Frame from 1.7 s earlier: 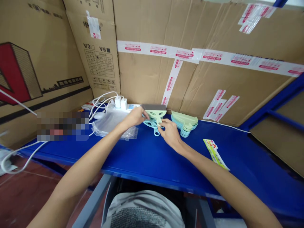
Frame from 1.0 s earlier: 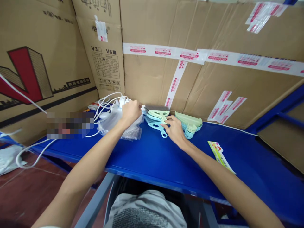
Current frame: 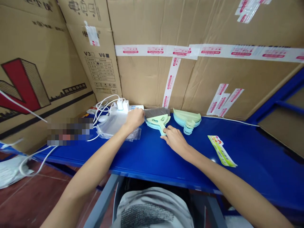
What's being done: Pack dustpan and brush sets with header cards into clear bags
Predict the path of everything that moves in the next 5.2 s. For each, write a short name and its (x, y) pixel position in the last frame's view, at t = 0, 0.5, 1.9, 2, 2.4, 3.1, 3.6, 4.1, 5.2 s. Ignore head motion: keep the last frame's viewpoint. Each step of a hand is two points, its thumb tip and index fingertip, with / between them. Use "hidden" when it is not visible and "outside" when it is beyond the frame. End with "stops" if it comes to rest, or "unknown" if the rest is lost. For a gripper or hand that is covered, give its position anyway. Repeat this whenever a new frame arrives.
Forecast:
green hand brush with grey bristles: (158, 119) (163, 114) (154, 110) (155, 111) (154, 111) (158, 111) (159, 114) stops
green dustpan: (187, 116) (187, 116) (187, 116) (187, 116) (185, 116) (182, 113) stops
stack of light blue brushes: (154, 125) (157, 118) (154, 116) (154, 117) (155, 117) (159, 117) stops
stack of light blue dustpans: (186, 122) (186, 122) (186, 122) (186, 122) (182, 121) (179, 119) stops
left hand: (142, 117)/(145, 116) (158, 123)/(157, 114) (157, 118)/(156, 115) (158, 118)/(157, 116) (158, 117)/(157, 114) (158, 118)/(157, 114) (129, 134)/(140, 118) (131, 142)/(143, 130) (156, 123)/(158, 118)
right hand: (161, 136)/(164, 136) (162, 129)/(162, 130) (156, 121)/(157, 119) (156, 120)/(156, 117) (180, 127)/(187, 115) (180, 127)/(182, 112) (183, 119)/(194, 104) (186, 119)/(188, 113) (184, 119)/(184, 120)

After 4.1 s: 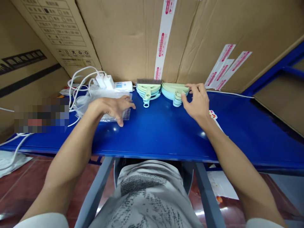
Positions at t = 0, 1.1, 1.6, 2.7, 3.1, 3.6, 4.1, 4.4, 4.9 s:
left hand: (120, 123)/(134, 110) (148, 100)/(150, 95) (149, 106)/(155, 97) (147, 104)/(155, 93) (148, 105)/(155, 93) (147, 104)/(155, 93) (152, 104)/(154, 91) (151, 100)/(149, 89) (152, 101)/(150, 91)
right hand: (182, 93)/(184, 86) (180, 94)/(180, 95) (179, 96)/(179, 97) (177, 97)/(177, 97) (178, 96)/(177, 98) (178, 97)/(177, 98) (179, 95)/(178, 98) stops

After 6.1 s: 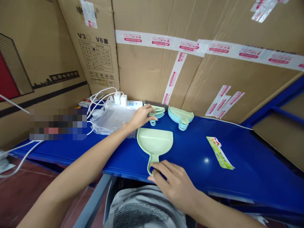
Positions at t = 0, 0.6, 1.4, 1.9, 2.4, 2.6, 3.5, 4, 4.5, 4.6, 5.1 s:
green hand brush with grey bristles: (157, 109) (158, 108) (162, 144) (154, 143) (156, 142) (156, 141) (158, 142) (159, 143) (160, 141) stops
green hand brush with grey bristles: hidden hidden (162, 117) (152, 117) (154, 105) (152, 110) stops
green dustpan: (155, 141) (158, 142) (158, 142) (158, 142) (158, 142) (158, 142) (158, 142) (160, 143) stops
left hand: (158, 118)/(154, 115) (154, 112)/(153, 113) (145, 173)/(155, 170) (150, 182)/(157, 176) (154, 179)/(157, 165) (150, 177)/(157, 166) (156, 173)/(164, 171) (156, 157)/(159, 156) (154, 156)/(157, 155) (152, 156)/(159, 155) (159, 172)/(163, 150)
right hand: (151, 176)/(154, 177) (207, 115)/(203, 117) (204, 119)/(201, 121) (156, 123)/(154, 122) (159, 106)/(160, 107) (157, 112)/(159, 113) (159, 154)/(153, 144) (159, 150)/(154, 143) (166, 148)/(162, 134) (176, 134)/(175, 125) (180, 126)/(182, 115)

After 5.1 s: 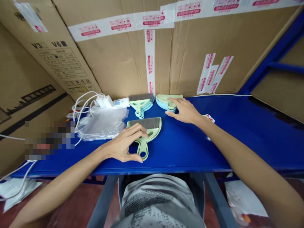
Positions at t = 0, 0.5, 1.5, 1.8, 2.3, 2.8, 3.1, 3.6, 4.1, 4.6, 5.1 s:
green hand brush with grey bristles: (140, 103) (140, 103) (140, 103) (140, 103) (140, 103) (140, 100) (153, 108) (181, 128) (178, 131) (176, 130) (180, 131)
green dustpan: (168, 99) (168, 98) (182, 128) (178, 130) (178, 130) (178, 130) (178, 130) (178, 130) (178, 130) (177, 130) (181, 131)
left hand: (145, 162)/(149, 140) (144, 163)/(149, 144) (142, 145)/(151, 136) (141, 144)/(147, 138) (140, 120)/(141, 120) (136, 106)/(136, 107) (145, 117)/(146, 116) (143, 119)/(148, 116) (141, 120)/(147, 118) (140, 118)/(146, 116) (136, 112)/(140, 112)
right hand: (167, 111)/(168, 99) (168, 106)/(167, 99) (187, 157)/(178, 142) (185, 142)/(178, 129) (171, 113)/(167, 108) (185, 99)/(180, 94) (166, 114)/(157, 104) (190, 133)/(181, 132) (185, 140)/(176, 137) (194, 148)/(168, 128) (188, 140)/(167, 134)

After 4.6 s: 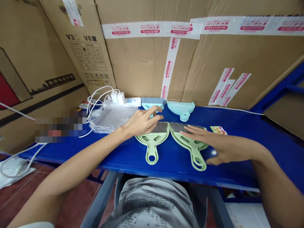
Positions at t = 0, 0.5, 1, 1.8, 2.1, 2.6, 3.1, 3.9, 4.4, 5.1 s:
yellow-green header card: (221, 133) (221, 133) (221, 133) (221, 133) (221, 133) (221, 133) (221, 133) (222, 144) (222, 143) (232, 141)
left hand: (156, 119)/(162, 118) (151, 113)/(154, 113) (147, 113)/(148, 115) (164, 138)/(167, 127) (161, 145)/(168, 126) (159, 150)/(169, 126) (159, 150)/(166, 127) (162, 130)/(165, 120) (159, 123)/(162, 120) (159, 123)/(162, 120)
right hand: (207, 159)/(184, 134) (199, 150)/(180, 140) (201, 147)/(182, 139) (201, 130)/(196, 124) (199, 133)/(194, 123) (206, 146)/(194, 127) (212, 134)/(218, 125) (203, 132)/(212, 129) (207, 131)/(210, 126) (217, 127)/(215, 126)

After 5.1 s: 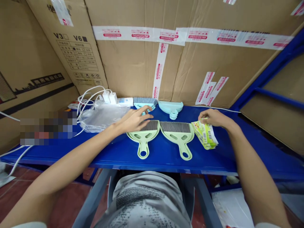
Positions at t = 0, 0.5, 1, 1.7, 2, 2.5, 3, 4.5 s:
yellow-green header card: (208, 134) (211, 132) (163, 128) (144, 124) (143, 125) (144, 125) (144, 126) (145, 122)
yellow-green header card: (210, 133) (215, 130) (170, 130) (177, 126) stops
yellow-green header card: hidden (225, 135) (199, 138) stops
left hand: (149, 120)/(152, 117) (150, 118)/(154, 117) (156, 118)/(162, 111) (145, 123)/(151, 121) (144, 128)/(149, 119) (144, 128)/(149, 121) (146, 128)/(150, 120) (144, 124)/(150, 117)
right hand: (201, 122)/(200, 122) (206, 117)/(206, 117) (174, 116)/(176, 112) (182, 125)/(180, 121) (178, 129)/(174, 123) (176, 129)/(172, 123) (175, 126)/(171, 120) (193, 107)/(187, 108)

